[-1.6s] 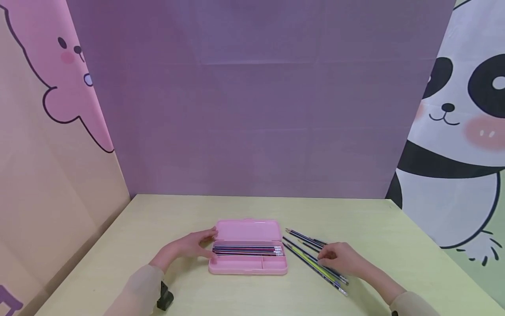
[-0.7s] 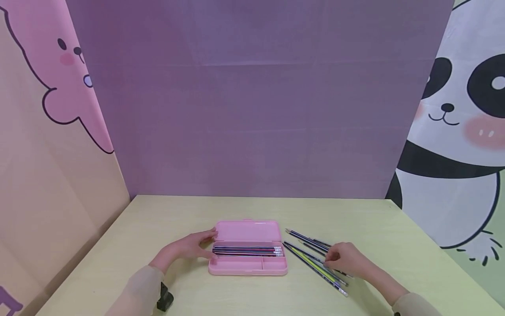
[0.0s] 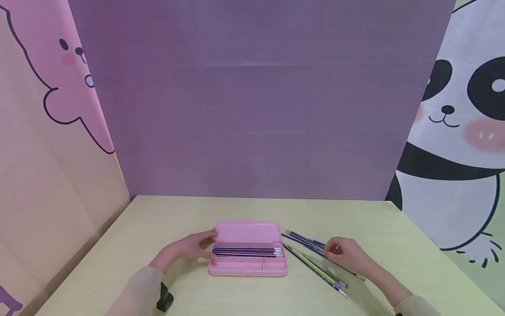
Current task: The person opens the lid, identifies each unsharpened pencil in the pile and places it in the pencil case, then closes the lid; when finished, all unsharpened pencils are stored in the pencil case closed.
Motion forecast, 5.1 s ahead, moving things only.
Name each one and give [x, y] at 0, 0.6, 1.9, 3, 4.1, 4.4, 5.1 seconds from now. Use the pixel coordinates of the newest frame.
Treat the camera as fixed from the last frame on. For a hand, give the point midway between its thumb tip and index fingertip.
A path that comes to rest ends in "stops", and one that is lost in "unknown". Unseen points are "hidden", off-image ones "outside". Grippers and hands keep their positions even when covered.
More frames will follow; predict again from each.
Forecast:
dark striped unsharpened pencil: [311, 246] [304, 238] [265, 235] [247, 247] stops
right hand: [331, 251] [323, 239] [286, 235] [270, 242] [272, 239] [274, 236] [293, 235]

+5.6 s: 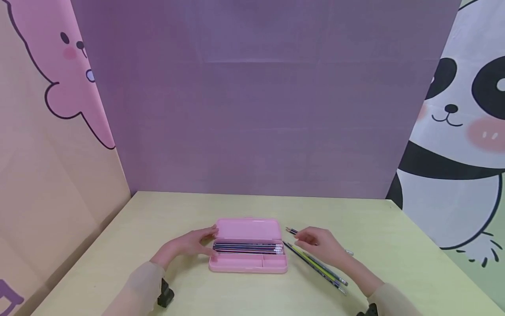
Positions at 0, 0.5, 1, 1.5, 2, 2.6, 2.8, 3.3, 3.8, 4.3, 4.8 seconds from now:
dark striped unsharpened pencil: [314, 267] [314, 267] [314, 267] [314, 266] [317, 264] [318, 264] [318, 262] [312, 246] [304, 238] [290, 235] [272, 236]
right hand: [304, 239] [311, 250] [317, 261] [322, 264] [325, 262] [328, 265] [330, 262] [327, 250] [322, 240] [310, 238] [292, 235]

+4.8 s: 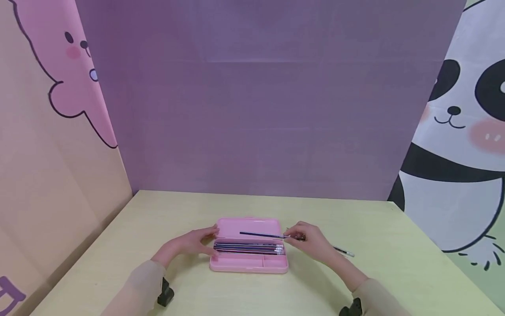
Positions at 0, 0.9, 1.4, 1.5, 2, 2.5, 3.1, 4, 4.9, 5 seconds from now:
dark striped unsharpened pencil: [272, 236] [248, 240] [248, 244] stops
right hand: [293, 236] [274, 238] [271, 242] [272, 242] [273, 242] [277, 231] [285, 222] [286, 214] [292, 221] [291, 225]

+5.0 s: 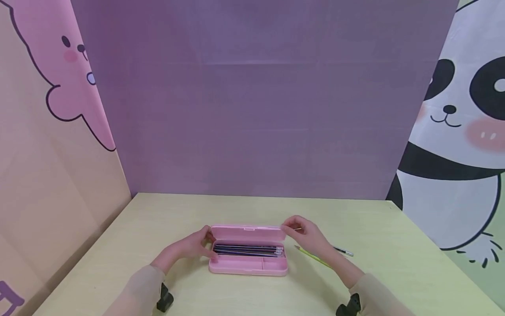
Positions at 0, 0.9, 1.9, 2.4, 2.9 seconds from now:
right hand: [290, 226] [284, 250] stops

